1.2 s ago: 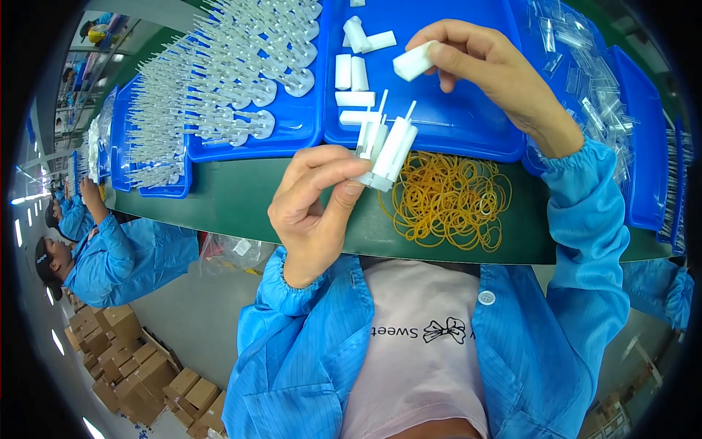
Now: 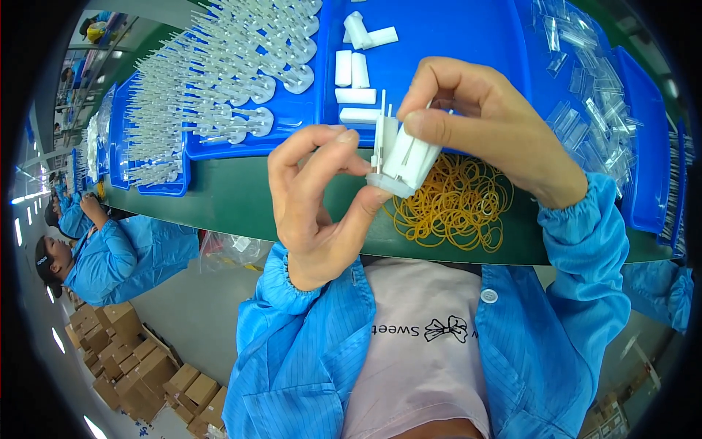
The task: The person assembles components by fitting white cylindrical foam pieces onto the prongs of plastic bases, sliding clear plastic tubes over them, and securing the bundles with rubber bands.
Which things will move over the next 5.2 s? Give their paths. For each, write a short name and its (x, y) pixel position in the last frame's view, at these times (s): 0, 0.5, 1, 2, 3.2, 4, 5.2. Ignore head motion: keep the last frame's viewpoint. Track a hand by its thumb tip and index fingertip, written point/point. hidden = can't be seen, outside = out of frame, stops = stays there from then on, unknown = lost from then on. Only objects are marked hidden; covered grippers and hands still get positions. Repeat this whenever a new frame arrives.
pronged plastic base with white foam pieces: (396, 159) (390, 169) (364, 147) (413, 174) (425, 198) (436, 206) (425, 163)
white foam cylinder: (411, 151) (395, 167) hidden hidden hidden hidden hidden
white foam cylinder: (381, 37) (381, 37) (388, 37) (425, 119) hidden hidden hidden
left hand: (388, 187)/(351, 138) (375, 190)/(331, 135) (346, 180)/(343, 159) (381, 214)/(406, 194) (435, 238)/(392, 121) (417, 206)/(434, 145) (394, 168)/(389, 140)
right hand: (409, 128)/(415, 131) (399, 143)/(396, 116) (397, 41)/(395, 27) (428, 92)/(425, 98) (439, 194)/(435, 178) (470, 215)/(459, 185) (570, 120)/(566, 102)

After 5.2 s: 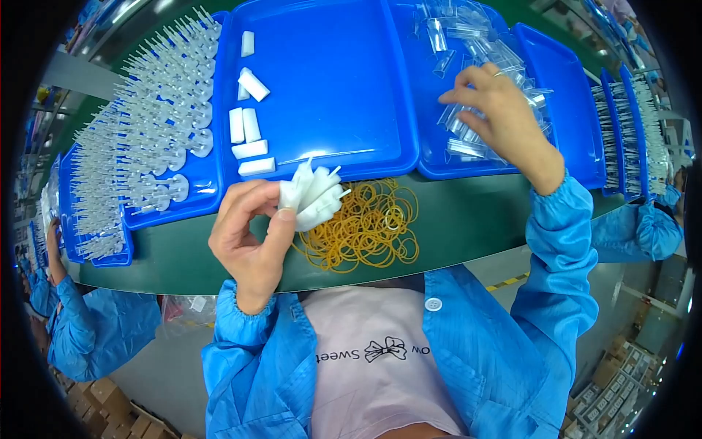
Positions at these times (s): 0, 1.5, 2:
pronged plastic base with white foam pieces: (311, 199) (342, 232) (348, 215)
clear plastic tube: hidden (376, 210) (375, 186)
left hand: (286, 210)/(274, 187) (325, 238)/(328, 228) (330, 214)/(340, 210)
right hand: (461, 114)/(451, 98) (380, 226)/(406, 164) (379, 187)/(391, 158)

